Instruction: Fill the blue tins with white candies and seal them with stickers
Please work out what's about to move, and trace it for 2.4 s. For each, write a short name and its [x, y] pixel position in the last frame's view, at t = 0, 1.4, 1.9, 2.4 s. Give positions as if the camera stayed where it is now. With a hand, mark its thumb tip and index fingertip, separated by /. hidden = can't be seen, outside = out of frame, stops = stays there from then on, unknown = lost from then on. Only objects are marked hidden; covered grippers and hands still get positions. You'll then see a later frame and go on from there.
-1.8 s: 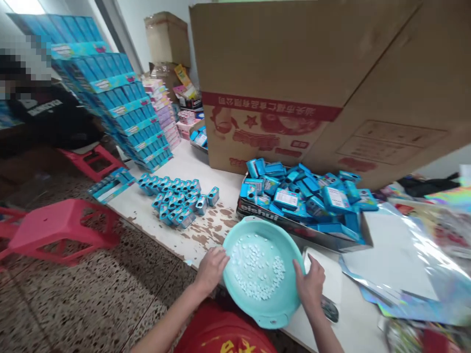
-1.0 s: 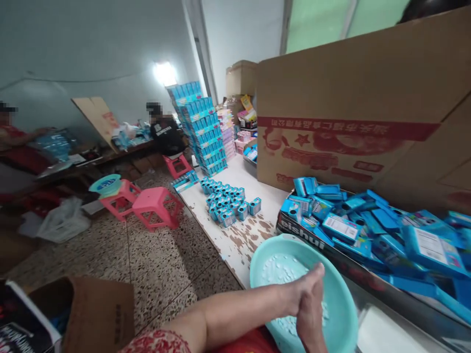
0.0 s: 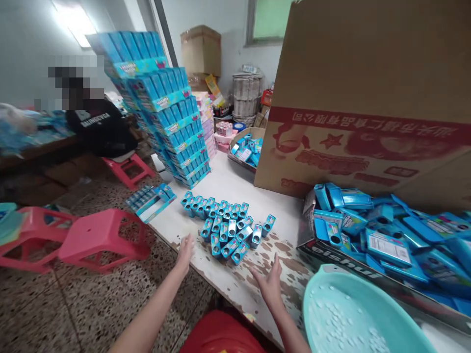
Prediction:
cluster of loose blue tins: [227, 224] [232, 223] [236, 220] [238, 221]
left hand: [190, 233]/[192, 235] [211, 181]/[218, 189] [232, 182]/[235, 188] [235, 181]/[237, 182]

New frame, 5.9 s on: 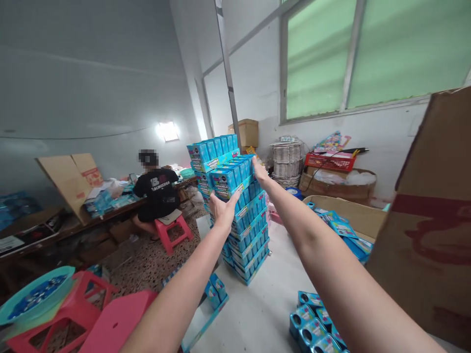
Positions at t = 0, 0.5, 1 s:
tray of blue tins: [234, 176] [243, 179] outside
left hand: [238, 192]/[214, 187] [231, 186]/[218, 179] outside/[326, 352]

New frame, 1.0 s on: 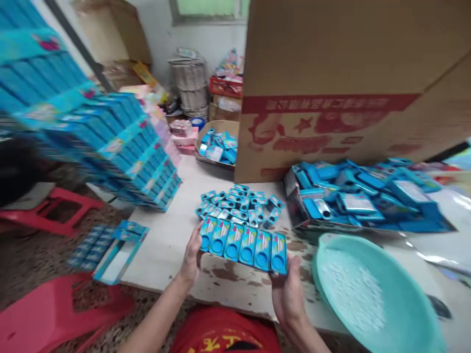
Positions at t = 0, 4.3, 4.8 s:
tray of blue tins: [243, 246] hidden [279, 302]
tray of blue tins: [29, 49] [292, 266] [259, 256]
left hand: [198, 236]/[205, 222] [304, 331]/[276, 299] [270, 318]/[262, 289]

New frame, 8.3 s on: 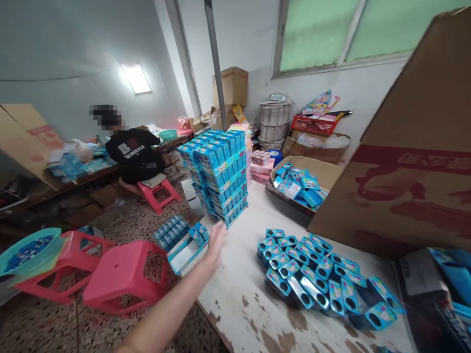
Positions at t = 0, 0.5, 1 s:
stack of blue tin trays: [224, 165] [230, 169] [237, 173]
left hand: [226, 225]/[226, 224] [207, 186]/[215, 194] [206, 181]/[220, 189]

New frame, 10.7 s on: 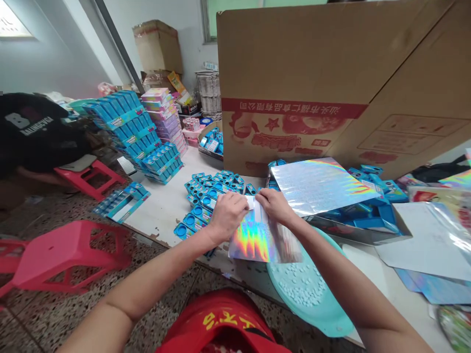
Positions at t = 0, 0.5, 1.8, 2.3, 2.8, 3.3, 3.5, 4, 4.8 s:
holographic sticker sheet, partly used: [263, 233] [257, 223] stops
left hand: [248, 208]/[247, 209] [219, 196]/[219, 201] [169, 227]/[165, 232] [174, 226]/[169, 230] [184, 227]/[179, 233] [175, 216]/[180, 200] [231, 193]/[235, 187] [239, 192]/[237, 196] [240, 189]/[239, 196]
right hand: [256, 194]/[257, 202] [235, 194]/[237, 185] [181, 227]/[195, 227] [182, 233]/[184, 245] [191, 235]/[195, 242] [208, 229]/[213, 226] [248, 193]/[248, 189] stops

